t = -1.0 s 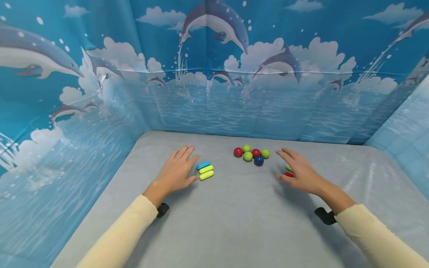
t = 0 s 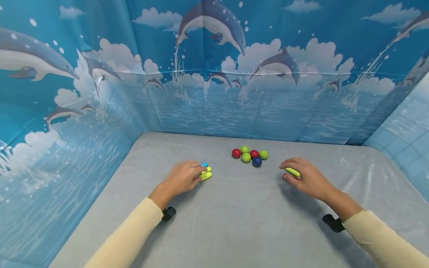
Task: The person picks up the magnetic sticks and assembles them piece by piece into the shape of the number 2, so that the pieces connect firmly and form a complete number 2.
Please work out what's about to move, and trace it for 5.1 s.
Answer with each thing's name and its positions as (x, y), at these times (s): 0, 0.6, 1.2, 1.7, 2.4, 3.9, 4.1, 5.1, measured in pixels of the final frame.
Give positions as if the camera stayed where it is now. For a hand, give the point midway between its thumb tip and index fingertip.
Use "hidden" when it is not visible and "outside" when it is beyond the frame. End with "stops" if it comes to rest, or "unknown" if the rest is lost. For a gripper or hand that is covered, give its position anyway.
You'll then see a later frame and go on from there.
yellow-green magnetic stick: (206, 176) (206, 176) (207, 179) (226, 174) (235, 172) stops
left hand: (211, 176) (209, 179) (212, 180) (232, 174) (243, 171) stops
right hand: (288, 173) (283, 174) (282, 175) (278, 174) (277, 170) (266, 164) (268, 164) (266, 167)

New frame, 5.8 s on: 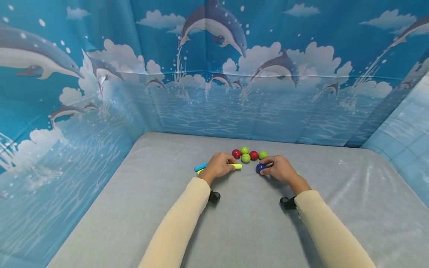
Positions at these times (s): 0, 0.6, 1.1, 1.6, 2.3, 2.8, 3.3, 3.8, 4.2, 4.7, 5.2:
yellow-green magnetic stick: (235, 166) (238, 165) (243, 166) stops
left hand: (243, 166) (244, 165) (250, 166) (253, 165) (254, 166) (240, 155) (228, 152) (231, 154) (239, 152) (245, 153) (245, 154)

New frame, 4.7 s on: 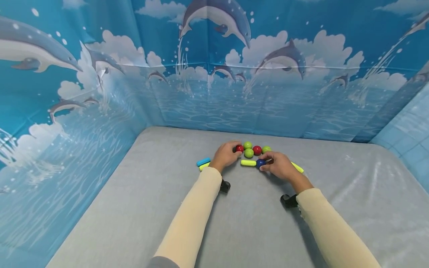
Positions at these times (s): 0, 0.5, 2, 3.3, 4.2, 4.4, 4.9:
red magnetic ball: (239, 149) (239, 151) (227, 152) (233, 161) (233, 165) stops
left hand: (248, 148) (248, 149) (236, 151) (242, 162) stops
right hand: (266, 164) (266, 164) (266, 164) (263, 165) (264, 168) (264, 168) (278, 172)

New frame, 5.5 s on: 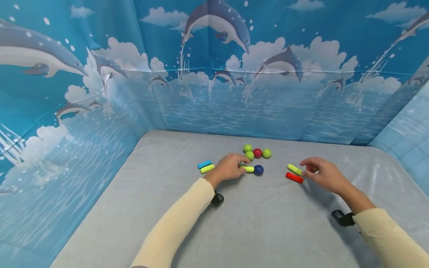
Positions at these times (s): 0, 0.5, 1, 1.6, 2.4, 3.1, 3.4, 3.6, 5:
yellow-green magnetic stick: (295, 170) (295, 170) (295, 170) (294, 168) (300, 168) (300, 173) (290, 178) (282, 181) (262, 178)
right hand: (307, 170) (304, 171) (306, 171) (298, 167) (304, 167) (301, 170) (291, 175) (284, 177) (267, 173)

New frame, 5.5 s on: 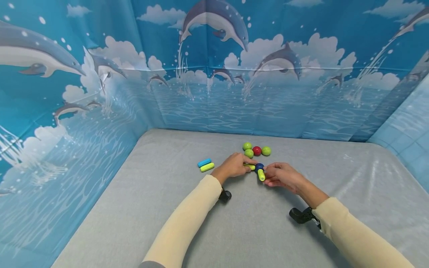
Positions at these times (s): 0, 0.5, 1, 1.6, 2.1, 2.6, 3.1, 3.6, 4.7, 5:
green magnetic ball: (266, 151) (266, 151) (266, 151) (268, 153) (270, 154) (281, 161) (287, 189) (288, 197) (268, 190) (264, 184)
right hand: (270, 170) (279, 162) (280, 151) (273, 154) (273, 156) (283, 164) (291, 189) (293, 198) (275, 191) (272, 186)

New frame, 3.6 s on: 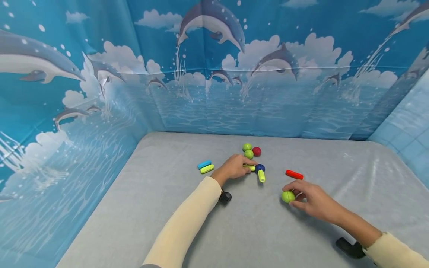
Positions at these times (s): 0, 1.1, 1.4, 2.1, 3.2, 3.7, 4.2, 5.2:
green magnetic ball: (288, 197) (268, 190) (264, 184) (264, 182) (261, 187) stops
left hand: (261, 168) (261, 167) (261, 167) (261, 166) (261, 164) (260, 164) (260, 164) (221, 161)
right hand: (293, 198) (275, 190) (272, 186) (272, 182) (268, 187) stops

